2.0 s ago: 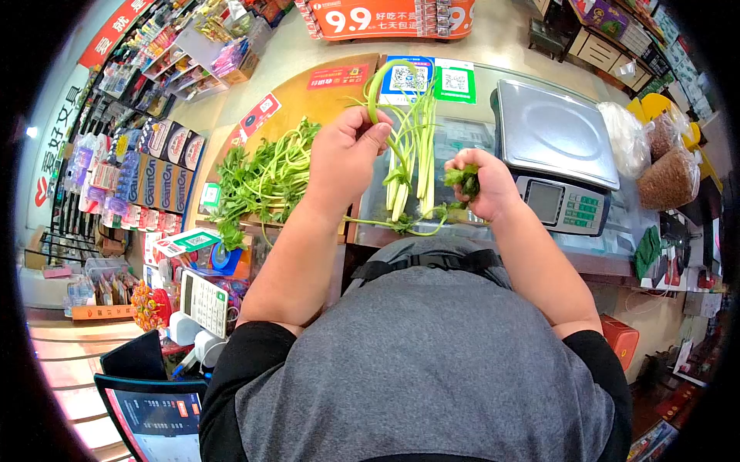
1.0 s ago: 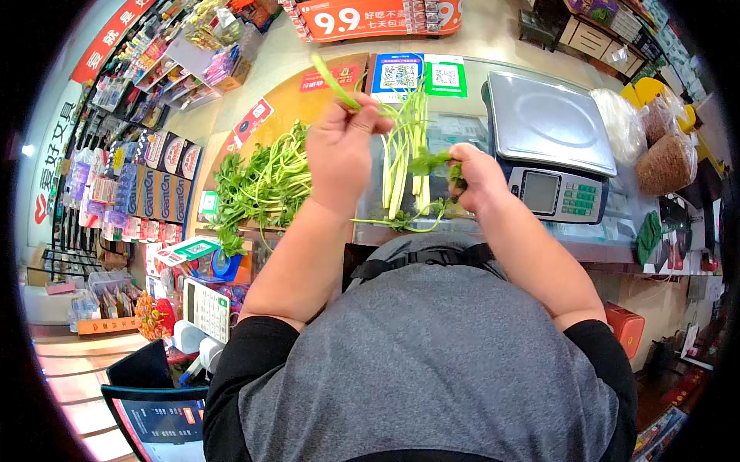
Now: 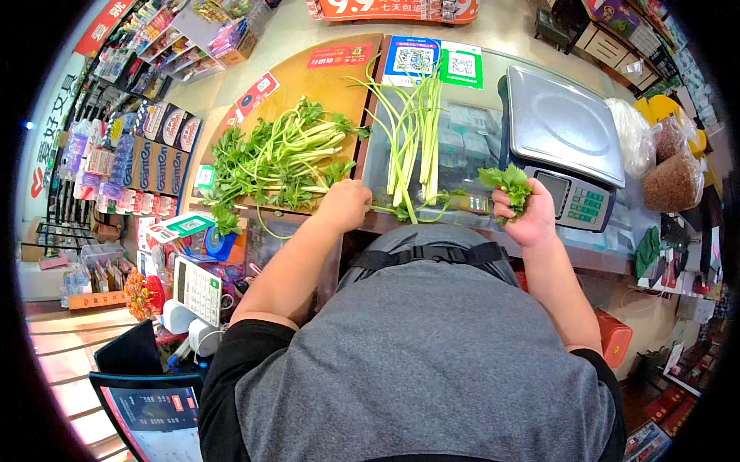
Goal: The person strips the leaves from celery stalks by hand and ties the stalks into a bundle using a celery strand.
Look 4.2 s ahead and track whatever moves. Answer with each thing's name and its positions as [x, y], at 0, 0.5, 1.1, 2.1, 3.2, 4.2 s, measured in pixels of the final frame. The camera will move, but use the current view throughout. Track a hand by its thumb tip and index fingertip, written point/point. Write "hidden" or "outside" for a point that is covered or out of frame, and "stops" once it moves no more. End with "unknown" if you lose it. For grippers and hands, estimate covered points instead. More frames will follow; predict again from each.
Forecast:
thin celery stalk: [391, 211] [455, 152] [656, 274] [616, 211] [496, 128] [527, 176]
handful of celery leaves: [509, 187] [507, 204] [501, 197] [471, 202] [465, 194] [468, 179]
left hand: [364, 206]/[364, 202] [311, 111]/[308, 103] [366, 122]/[370, 116] [342, 102]/[342, 99] [435, 123]/[434, 118] [446, 150]/[441, 151]
right hand: [522, 179]/[513, 177] [518, 188]/[504, 187] [498, 158]/[488, 160] [461, 173]/[459, 158] [456, 156]/[457, 146] [486, 142]/[474, 140]

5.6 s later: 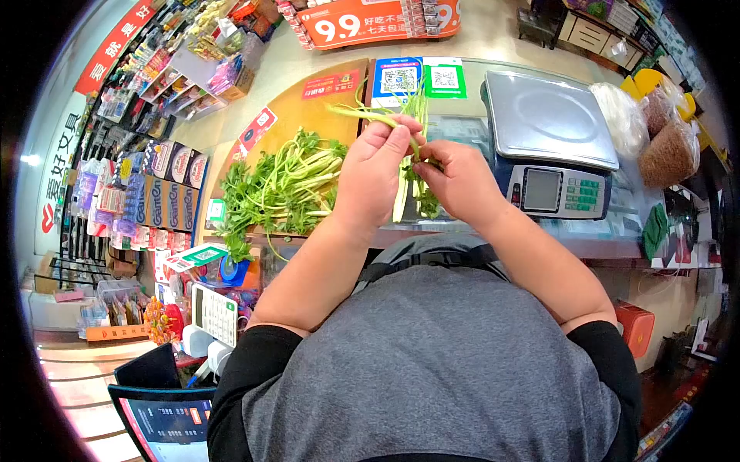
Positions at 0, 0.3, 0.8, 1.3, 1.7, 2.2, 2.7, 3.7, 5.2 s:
thin celery stalk: [391, 122] [384, 122] [363, 116] [343, 97] [341, 101] [349, 95] [414, 170] stops
handful of celery leaves: [427, 194] [434, 200] [438, 191] [430, 207] [420, 210] [448, 182] [567, 250] [630, 296] hidden
left hand: [401, 126]/[412, 119] [390, 127]/[408, 129] [372, 120]/[387, 119] [339, 96]/[362, 91] [337, 98]/[357, 91] [351, 93]/[368, 90] [395, 139]/[410, 140] [362, 198]/[352, 194] [350, 205]/[343, 199]
right hand: [419, 168]/[420, 160] [425, 178]/[422, 173] [447, 165]/[442, 169] [416, 174]/[407, 173] [404, 190]/[399, 189] [457, 158]/[454, 160] [582, 240]/[580, 241] [639, 297]/[637, 291] [665, 311]/[651, 311]

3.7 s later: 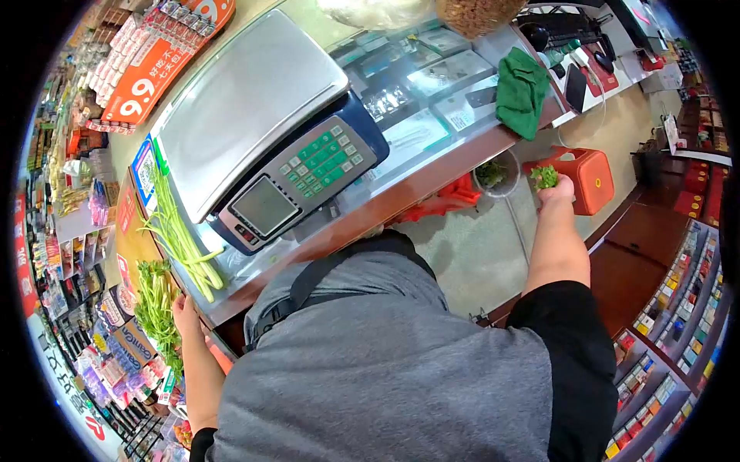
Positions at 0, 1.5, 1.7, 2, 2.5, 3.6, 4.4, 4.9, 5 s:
branched celery stalk: hidden hidden hidden hidden hidden [105, 344] [184, 337] [191, 319] [192, 314]
left hand: [188, 297]/[184, 295] [186, 309]/[183, 304] [189, 316]/[184, 313] [181, 334]/[179, 332] [151, 307]/[148, 303] [96, 360]/[92, 355] [172, 333]/[170, 328] [188, 329]/[188, 326] [191, 329]/[192, 327]
right hand: [558, 174]/[551, 166] [606, 185]/[585, 185] [544, 207]/[544, 189] [470, 245]/[471, 237] [126, 403]/[96, 387] [137, 368]/[137, 356] [178, 319]/[181, 315] [182, 295]/[180, 292] [186, 287]/[187, 285]

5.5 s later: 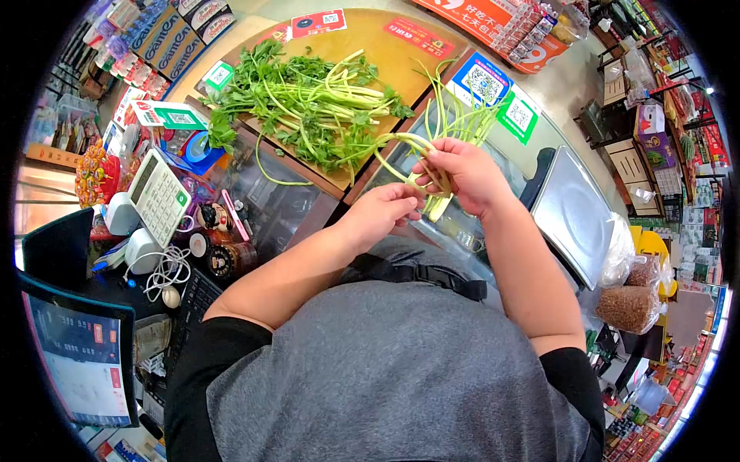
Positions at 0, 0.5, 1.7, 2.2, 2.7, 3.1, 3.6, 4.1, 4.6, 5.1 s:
branched celery stalk: [412, 144] [437, 168] [441, 176] [441, 187] [437, 182] [437, 179] [424, 197] [475, 199] [482, 220] [463, 171]
left hand: [414, 201]/[424, 197] [420, 182]/[426, 179] [437, 197]/[443, 188] [439, 208]/[444, 213] [436, 207]/[436, 208] [434, 204]/[443, 204] [413, 167]/[413, 157] [475, 249]/[490, 216] [459, 215]/[461, 232] [460, 163]/[471, 183]
right hand: [430, 154]/[423, 155] [458, 193]/[444, 173] [448, 214]/[449, 200] [450, 218]/[451, 204] [438, 217]/[440, 210] [435, 222]/[436, 220] [453, 220]/[451, 217] [483, 222]/[478, 217] [501, 224]/[498, 220] [517, 232]/[516, 228]

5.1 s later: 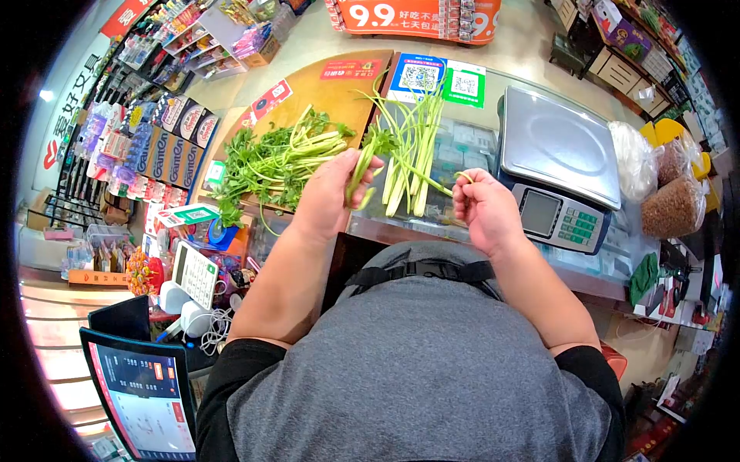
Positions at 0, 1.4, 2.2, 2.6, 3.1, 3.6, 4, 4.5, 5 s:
branched celery stalk: [368, 159] [388, 168] [386, 156] [382, 151] [383, 157] [374, 157] [377, 162] [382, 170] [361, 194]
small clump of celery leaves: hidden hidden hidden hidden hidden [464, 173] [450, 190] [441, 206] [448, 181]
left hand: [354, 155]/[376, 165] [401, 172]/[396, 181] [381, 151]/[385, 165] [374, 146]/[379, 163] [377, 155]/[384, 171] [364, 156]/[368, 171] [363, 157]/[366, 169] [375, 173]/[378, 185] [350, 169]/[350, 194]
right hand: [461, 185]/[459, 182] [426, 183]/[432, 183] [416, 176]/[423, 155] [412, 170]/[427, 164] [423, 165]/[426, 161] [474, 157]/[468, 163] [442, 159]/[430, 159] [434, 159]/[427, 161] [441, 161]/[442, 170]

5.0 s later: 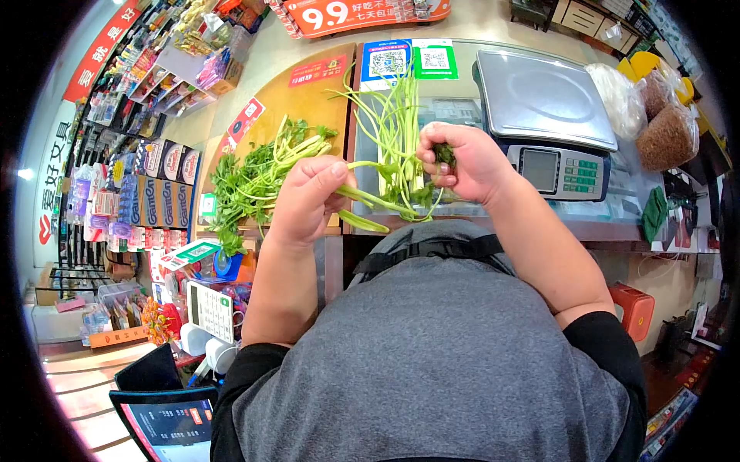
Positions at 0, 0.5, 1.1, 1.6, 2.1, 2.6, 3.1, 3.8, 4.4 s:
branched celery stalk: [356, 189] [356, 185] [363, 197] [352, 189] [349, 182] [363, 153] [415, 164] [408, 150] [408, 170]
small clump of celery leaves: [443, 156] [412, 160] [430, 165] [442, 168] [416, 189] [485, 138] [511, 146] [477, 152] [444, 196]
left hand: [339, 167]/[344, 193] [345, 164]/[350, 185] [367, 182]/[361, 202] [324, 162]/[320, 194] [314, 153]/[315, 183] [335, 107]/[349, 118] [424, 155]/[421, 142] [407, 138]/[403, 135] [406, 172]/[412, 167]
right hand: [430, 137]/[434, 146] [394, 167]/[390, 164] [406, 167]/[401, 166] [443, 144]/[441, 146] [404, 165]/[402, 168] [492, 114]/[492, 119] [532, 130]/[531, 137] [477, 131]/[481, 131] [427, 181]/[417, 174]

